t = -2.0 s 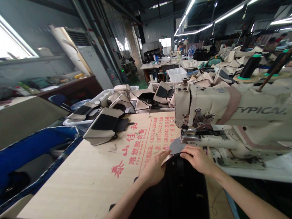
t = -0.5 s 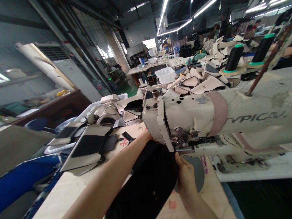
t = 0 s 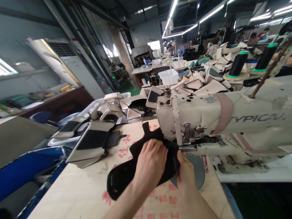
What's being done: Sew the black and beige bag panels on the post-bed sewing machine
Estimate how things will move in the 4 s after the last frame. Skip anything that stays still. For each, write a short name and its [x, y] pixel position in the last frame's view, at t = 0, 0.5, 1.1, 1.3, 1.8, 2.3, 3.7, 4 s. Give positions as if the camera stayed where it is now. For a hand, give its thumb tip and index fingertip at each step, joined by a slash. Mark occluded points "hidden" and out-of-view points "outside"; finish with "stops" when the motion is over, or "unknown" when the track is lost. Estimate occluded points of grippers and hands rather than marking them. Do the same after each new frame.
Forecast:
black and beige bag panel: [141, 164] [147, 170] [145, 170] [146, 169] [145, 165] stops
left hand: [170, 150]/[169, 152] [175, 146]/[174, 151] [171, 145]/[174, 156] [171, 145]/[173, 155] [170, 144]/[172, 153] stops

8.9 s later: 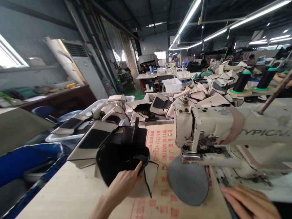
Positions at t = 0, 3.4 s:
left hand: [138, 173]/[141, 160] outside

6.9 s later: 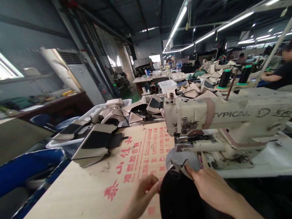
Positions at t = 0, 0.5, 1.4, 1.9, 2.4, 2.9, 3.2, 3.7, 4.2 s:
black and beige bag panel: [180, 196] [184, 182] [176, 186] [177, 183] [181, 183] [182, 184] [182, 189] [183, 187] [183, 186]
left hand: [158, 180]/[158, 190] [169, 143]/[168, 143] [168, 162]/[173, 153] [169, 173]/[174, 164] [176, 174]/[178, 170] [177, 158]/[172, 167] [176, 164]/[176, 171] [172, 169]/[178, 161] [172, 165]/[178, 164]
right hand: [204, 183]/[186, 168] [203, 184]/[187, 171] [185, 166]/[179, 161] [184, 168]/[177, 163] [187, 169]/[181, 170] [185, 167]/[181, 162] [186, 167]/[181, 166] [185, 165]/[179, 164] [184, 166]/[177, 164]

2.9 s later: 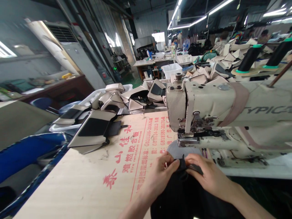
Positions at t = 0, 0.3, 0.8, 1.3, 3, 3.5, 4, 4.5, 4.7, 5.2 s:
black and beige bag panel: [185, 195] [185, 201] [186, 198] [186, 197] [154, 176] [159, 174] [155, 170] [155, 172] [155, 172] [156, 169]
left hand: [179, 160]/[173, 171] [178, 170]/[178, 176] [173, 174]/[180, 164] [174, 169]/[181, 167] [178, 150]/[174, 153] [177, 140]/[171, 146] [176, 136]/[169, 144] stops

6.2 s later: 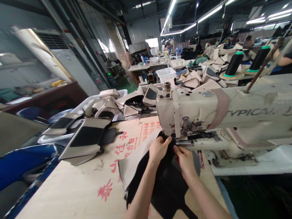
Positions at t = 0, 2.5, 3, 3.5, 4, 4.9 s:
black and beige bag panel: [157, 179] [160, 170] [151, 178] [135, 201] [136, 179] [136, 175]
left hand: [170, 138]/[166, 146] [166, 148]/[165, 141] [150, 163]/[151, 159] [140, 194]/[148, 180] [152, 146]/[151, 135] [154, 144]/[155, 138]

